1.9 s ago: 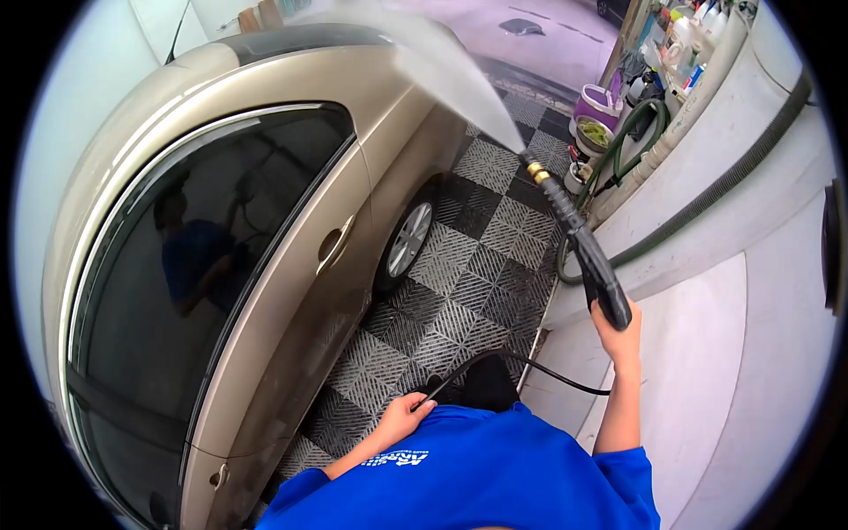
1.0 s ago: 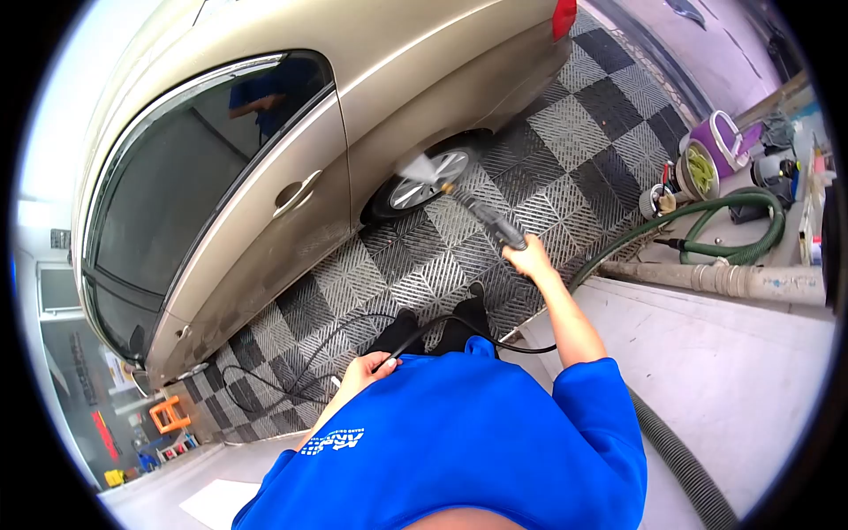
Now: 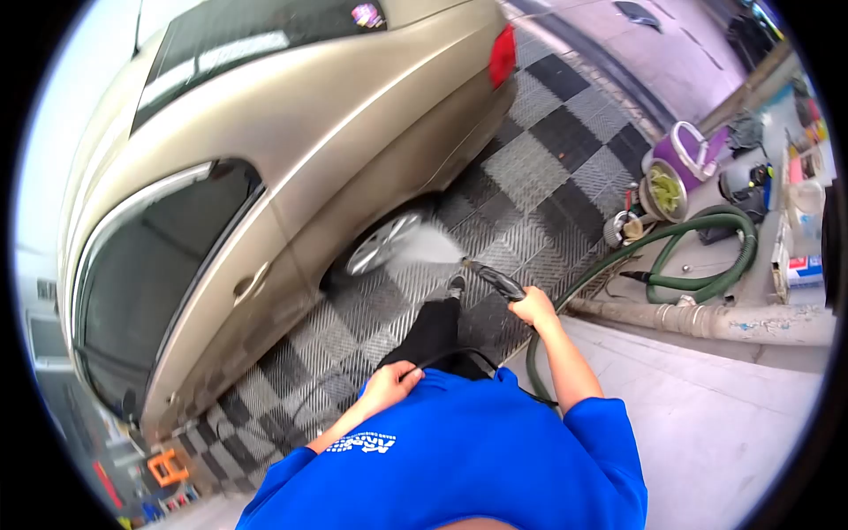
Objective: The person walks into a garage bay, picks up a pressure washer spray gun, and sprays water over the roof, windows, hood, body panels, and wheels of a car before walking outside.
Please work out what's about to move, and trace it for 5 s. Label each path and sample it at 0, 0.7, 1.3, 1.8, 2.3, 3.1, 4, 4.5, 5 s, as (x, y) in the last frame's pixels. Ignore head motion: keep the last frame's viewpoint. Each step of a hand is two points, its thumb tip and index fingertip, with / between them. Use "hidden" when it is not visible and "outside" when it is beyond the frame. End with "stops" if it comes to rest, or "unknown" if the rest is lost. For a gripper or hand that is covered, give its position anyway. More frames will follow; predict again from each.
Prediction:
black pressure washer spray gun: (501, 282) (647, 80) (633, 63) outside outside outside outside outside outside
black pressure washer hose: (457, 351) (591, 166) (648, 79) (614, 10) outside (621, 20) outside outside outside
left hand: (420, 368)/(420, 368) (577, 175)/(571, 184) (642, 82)/(639, 91) (618, 20)/(617, 26) (586, 10)/(585, 10) (668, 31)/(669, 32) outside outside outside
right hand: (515, 302)/(517, 297) (668, 106)/(670, 106) (648, 70)/(645, 70) outside outside outside outside outside outside

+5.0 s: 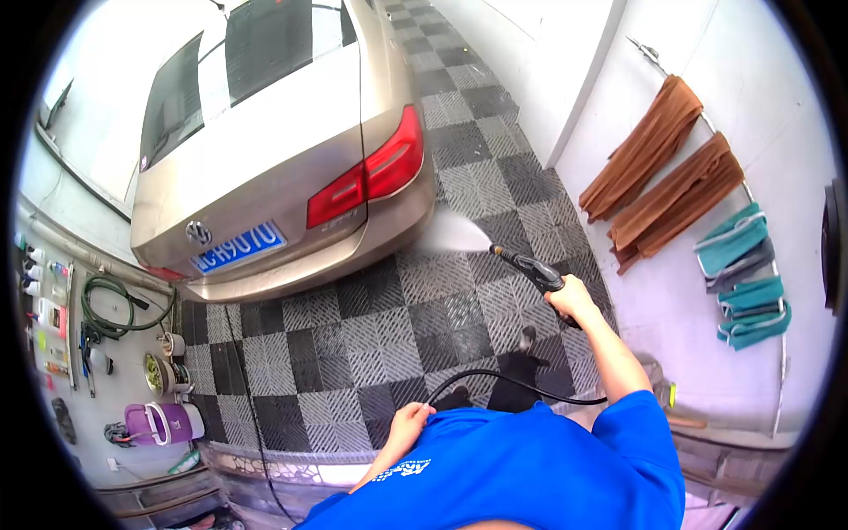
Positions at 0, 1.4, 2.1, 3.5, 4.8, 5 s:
black pressure washer spray gun: (538, 273) (505, 10) (488, 51) (480, 52) outside outside
black pressure washer hose: (484, 372) (528, 39) (510, 49) (508, 61) outside outside
left hand: (427, 403)/(434, 409) (507, 57)/(519, 62) (506, 61)/(517, 63) (510, 69)/(515, 73) (474, 8)/(480, 12) outside
right hand: (550, 290)/(556, 293) (526, 7)/(525, 5) (498, 44)/(496, 47) (488, 52)/(489, 53) outside outside

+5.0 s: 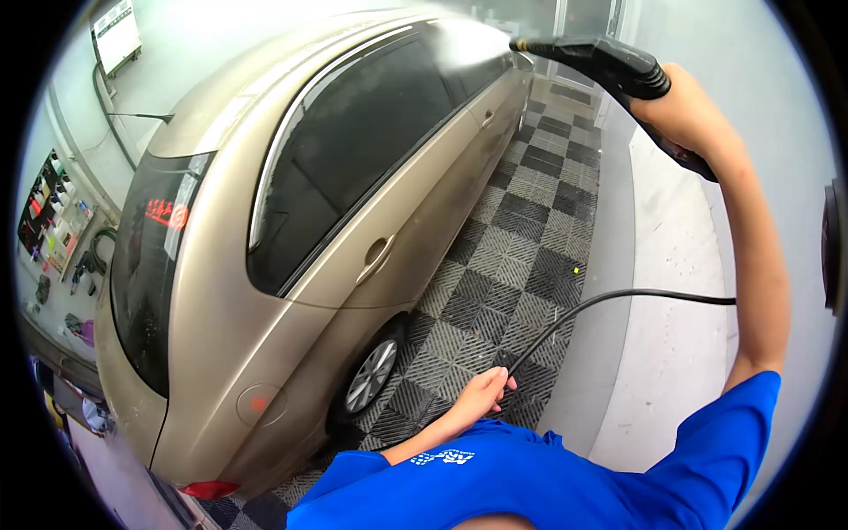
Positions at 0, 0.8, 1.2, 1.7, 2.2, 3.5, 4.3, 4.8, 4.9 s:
black pressure washer spray gun: (616, 69) (615, 28) (596, 55) (597, 53) (580, 109) (545, 157) (510, 238) (561, 118) (562, 119)
black pressure washer hose: (596, 298) (624, 155) (613, 141) (593, 122) (588, 159) (537, 197) (539, 315) (544, 178) (553, 178)
left hand: (504, 368)/(512, 384) (574, 201)/(584, 211) (574, 163)/(580, 173) (563, 145)/(566, 152) (561, 168)/(560, 173) (588, 201)/(589, 210) (611, 335)/(610, 335) (515, 211)/(520, 215) (516, 202)/(519, 207)
right hand: (640, 103)/(649, 109) (616, 27)/(620, 30) (610, 61)/(611, 61) (605, 60)/(609, 63) (592, 110)/(596, 110) (546, 156)/(551, 157) (509, 230)/(515, 229) (567, 125)/(571, 126) (569, 124)/(573, 126)

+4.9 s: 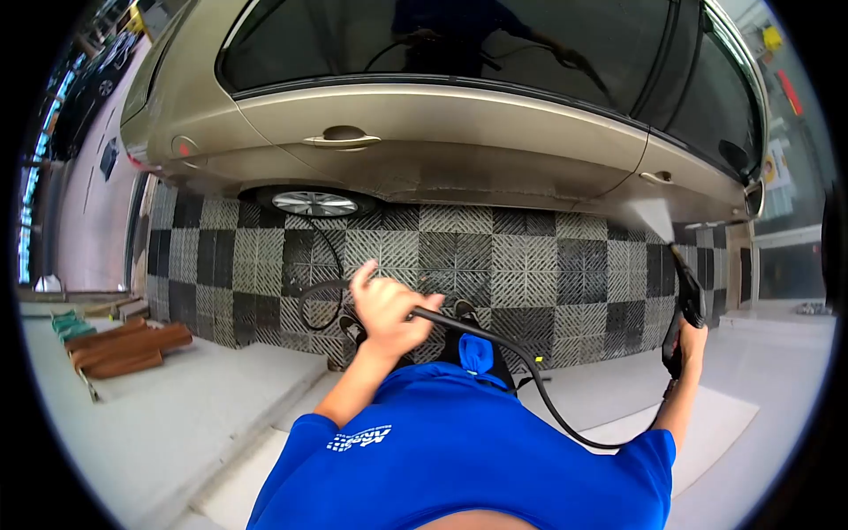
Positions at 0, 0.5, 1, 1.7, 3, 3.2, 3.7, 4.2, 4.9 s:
black pressure washer spray gun: (688, 302) (473, 366) (303, 334) (231, 276) hidden hidden hidden hidden hidden
black pressure washer hose: (510, 347) (264, 398) (168, 306) (106, 256) (94, 130) (90, 126) (97, 98) (101, 88) (109, 77)
left hand: (436, 294)/(418, 302) (247, 321)/(231, 321) (177, 265)/(165, 264) (110, 243)/(105, 243) (94, 131)/(95, 133) (90, 127)/(91, 128) (93, 111)/(94, 114) (98, 98)/(98, 99) (106, 80)/(107, 82)
right hand: (683, 317)/(681, 325) (454, 412)/(459, 420) (288, 373)/(290, 381) (229, 292)/(225, 296) (130, 143)/(132, 142) (123, 139)/(125, 137) (120, 120)/(123, 116) (132, 104)/(134, 103) (119, 94)/(120, 93)

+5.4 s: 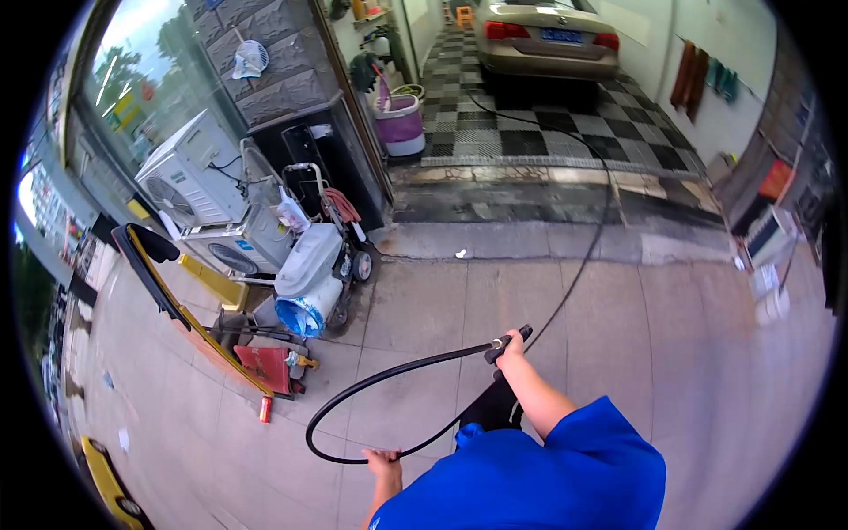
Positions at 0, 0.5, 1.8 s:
black pressure washer spray gun: (507, 344) (383, 501) hidden
black pressure washer hose: (358, 387) (414, 395) hidden
left hand: (358, 446)/(377, 452) (272, 507)/(283, 512) unknown
right hand: (505, 329)/(504, 333) (368, 495)/(373, 498) unknown

